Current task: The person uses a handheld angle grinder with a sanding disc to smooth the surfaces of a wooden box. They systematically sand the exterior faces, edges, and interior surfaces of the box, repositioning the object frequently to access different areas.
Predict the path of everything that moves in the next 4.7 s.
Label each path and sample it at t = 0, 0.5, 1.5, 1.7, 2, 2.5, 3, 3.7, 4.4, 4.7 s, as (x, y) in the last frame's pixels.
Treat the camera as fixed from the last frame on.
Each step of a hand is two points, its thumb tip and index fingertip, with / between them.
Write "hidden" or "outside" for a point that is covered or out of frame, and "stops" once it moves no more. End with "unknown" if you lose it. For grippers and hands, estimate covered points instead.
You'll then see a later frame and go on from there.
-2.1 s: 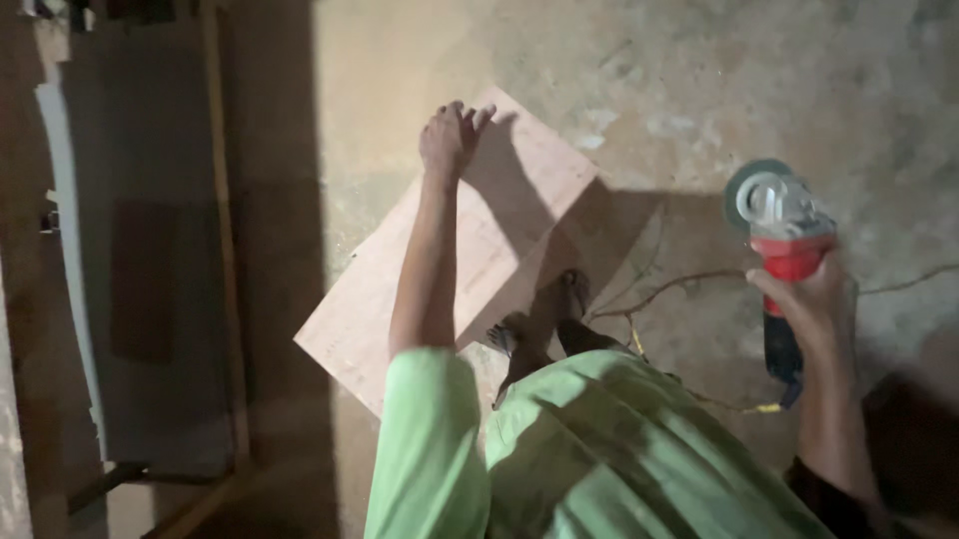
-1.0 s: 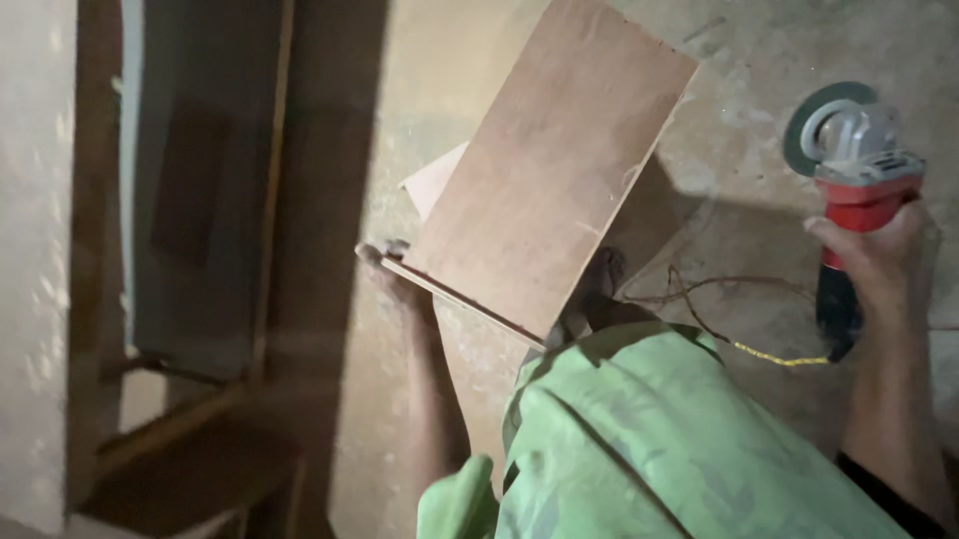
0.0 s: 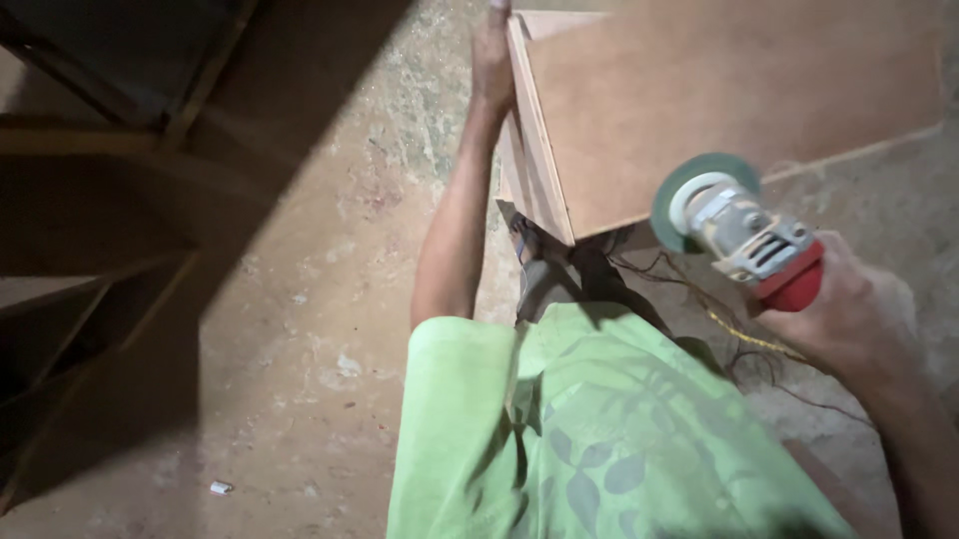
red angle grinder with sanding disc: (775, 266) (713, 268) (765, 266) (716, 262) (808, 240) (863, 237) (903, 223) (871, 236) outside (832, 228)
plywood drawer box: (697, 97) (717, 105) (709, 107) (721, 109) (706, 110) (688, 110) (681, 116) (634, 142) (627, 129) (622, 117)
left hand: (497, 0)/(518, 47) (511, 5)/(542, 14) (496, 18)/(538, 45) (521, 22)/(542, 37) (502, 20)/(524, 44) (470, 33)/(497, 53) (468, 41)/(491, 60) (436, 59)/(463, 75) (656, 41)/outside (664, 18)/(620, 29)
right hand: (755, 308)/(802, 244) (710, 317)/(745, 251) (750, 313)/(801, 257) (716, 305)/(753, 254) (789, 294)/(849, 223) (839, 288)/(906, 231) (877, 275)/(947, 234) (864, 289)/(906, 250) (943, 265)/outside (837, 275)/(874, 236)

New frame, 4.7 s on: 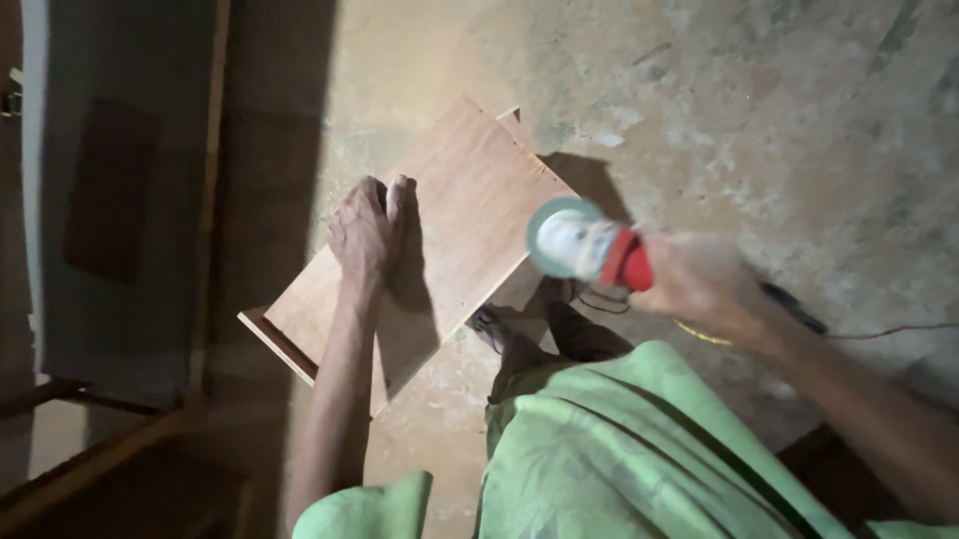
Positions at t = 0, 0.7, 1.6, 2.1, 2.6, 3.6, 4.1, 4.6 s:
red angle grinder with sanding disc: (614, 258) (731, 215) (740, 251) (651, 280) (554, 298) (617, 284) (708, 228) (660, 256)
plywood drawer box: (420, 255) (421, 267) (418, 171) (471, 180) (470, 176) (509, 155) (487, 135) (473, 150)
left hand: (400, 183)/(381, 200) (400, 187)/(384, 212) (507, 110)/(477, 105) (473, 159)/(447, 110) (441, 162)/(420, 131) (493, 144)/(475, 95) (490, 157)/(474, 109) (478, 161)/(461, 114)
right hand: (640, 293)/(649, 247) (705, 253)/(758, 218) (716, 295)/(749, 247) (645, 325)/(672, 265) (571, 338)/(575, 281) (627, 325)/(647, 267) (700, 270)/(739, 228) (670, 300)/(694, 252)

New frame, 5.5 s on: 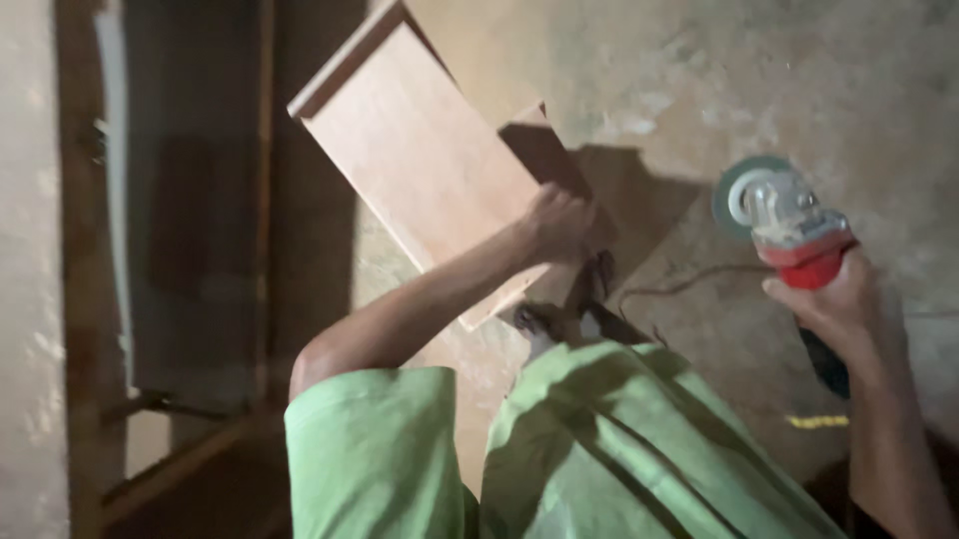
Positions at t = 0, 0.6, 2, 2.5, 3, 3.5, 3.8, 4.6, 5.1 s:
red angle grinder with sanding disc: (803, 249) (795, 210) (623, 283) (562, 314) (601, 301) (579, 305) (630, 277) (615, 278) (697, 244)
plywood drawer box: (442, 172) (385, 131) (503, 203) (510, 198) (509, 198) (493, 200) (488, 198) (486, 183) (478, 177)
left hand: (588, 249)/(588, 221) (268, 140)/(301, 158) (460, 258)/(470, 251) (472, 219)/(481, 214) (473, 219)/(482, 218) (469, 220)/(477, 224) (467, 222)/(476, 221) (467, 224)/(474, 227) (463, 222)/(468, 221)
right hand: (771, 290)/(819, 249) (763, 250)/(788, 225) (623, 318)/(641, 271) (578, 341)/(579, 297) (604, 333)/(617, 287) (587, 333)/(598, 291) (627, 308)/(649, 263) (623, 307)/(635, 270) (688, 276)/(716, 234)

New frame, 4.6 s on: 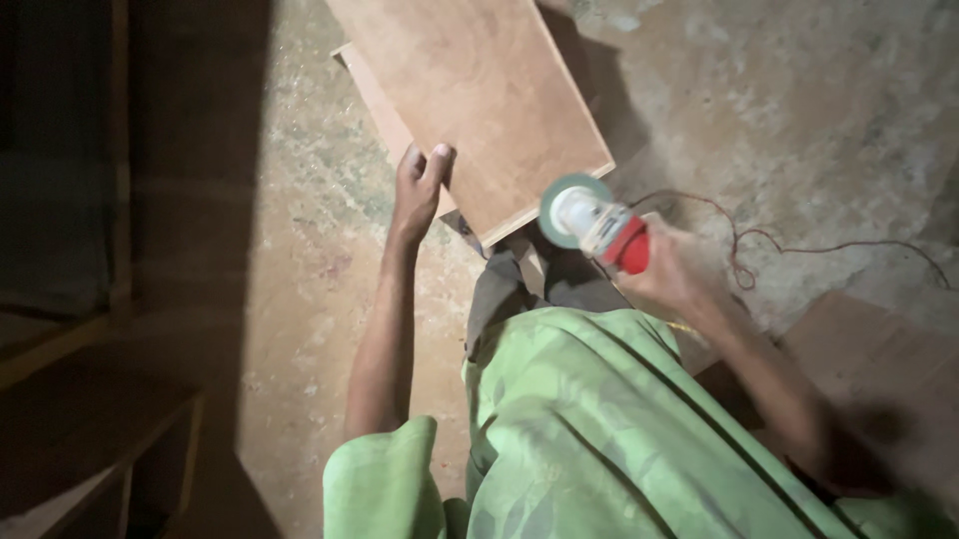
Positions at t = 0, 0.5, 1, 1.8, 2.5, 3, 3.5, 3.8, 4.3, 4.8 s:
red angle grinder with sanding disc: (617, 238) (711, 208) (711, 205) (765, 216) (592, 225) (539, 276) (605, 221) (528, 274) (621, 196) (740, 122)
plywood drawer box: (472, 93) (463, 83) (425, 55) (493, 140) (525, 108) (517, 110) (524, 103) (532, 100) (518, 109) (506, 146)
left hand: (444, 147)/(450, 150) (439, 144)/(443, 141) (363, 79)/(387, 87) (435, 68)/(431, 89) (379, 159)/(350, 133) (379, 155)/(360, 135) (373, 156)/(361, 140) (373, 155)/(363, 139) (343, 181)/(338, 163) (328, 198)/(283, 173)
right hand: (623, 272)/(641, 231) (696, 244)/(732, 199) (692, 248)/(729, 206) (732, 242)/(765, 213) (596, 264)/(608, 207) (554, 304)/(551, 254) (608, 259)/(627, 207) (550, 304)/(547, 253) (628, 236)/(645, 185) (725, 173)/(762, 112)

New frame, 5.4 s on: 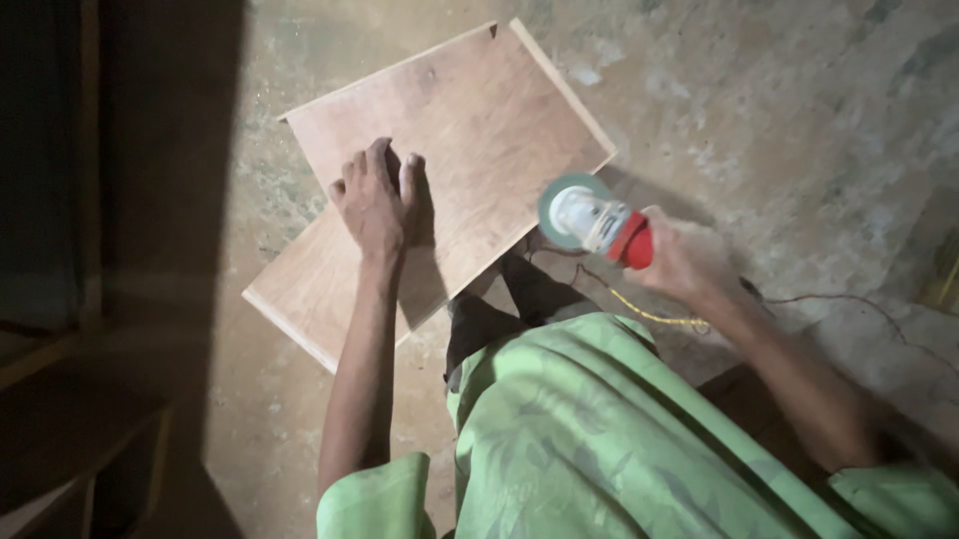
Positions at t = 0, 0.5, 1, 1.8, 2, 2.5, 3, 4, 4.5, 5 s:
red angle grinder with sanding disc: (620, 234) (703, 185) (648, 218) (738, 212) (731, 240) (619, 240) (715, 262) (628, 252) (573, 277) (577, 271)
plywood drawer box: (442, 202) (437, 209) (436, 209) (385, 218) (348, 194) (428, 204) (502, 128) (518, 126) (512, 121) (511, 120)
left hand: (414, 163)/(386, 142) (407, 168)/(383, 146) (404, 173)/(381, 153) (415, 167)/(377, 180) (423, 162)/(388, 150) (503, 181)/(489, 160) (451, 93)/(393, 48) (439, 74)/(392, 53) (432, 73)/(394, 55) (430, 75)/(387, 58)
right hand: (621, 270)/(646, 231) (689, 228)/(720, 180) (654, 255)/(685, 214) (717, 253)/(754, 224) (697, 253)/(735, 217) (624, 279)/(638, 257) (688, 289)/(718, 254) (623, 284)/(650, 247) (579, 308)/(594, 264) (580, 300)/(597, 260)

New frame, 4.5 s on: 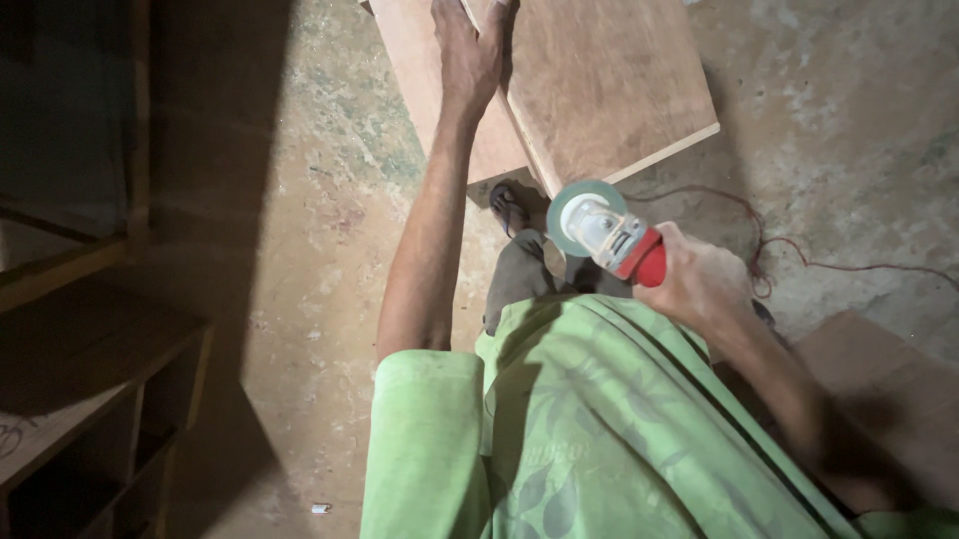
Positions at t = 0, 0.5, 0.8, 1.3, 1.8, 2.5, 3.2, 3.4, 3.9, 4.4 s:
red angle grinder with sanding disc: (634, 250) (640, 244) (654, 234) (779, 187) (652, 235) (609, 193) (686, 162) (774, 140) (854, 194) (872, 210)
plywood drawer box: (584, 67) (584, 67) (553, 65) (538, 61) (535, 61) (549, 72) (537, 70) (523, 64) (461, 34) outside
left hand: (501, 4)/outside (499, 7)/outside (480, 18)/outside (476, 21)/outside (462, 26)/(413, 9) (473, 21)/outside (459, 20)/outside (452, 28)/outside (627, 164)/(633, 130) outside
right hand: (636, 284)/(660, 238) (639, 277)/(664, 234) (645, 264)/(683, 226) (759, 229)/(808, 184) (655, 267)/(681, 225) (615, 228)/(630, 170) (685, 207)/(721, 151) (748, 184)/(807, 136) (807, 221)/(863, 200) (824, 243)/(863, 233)

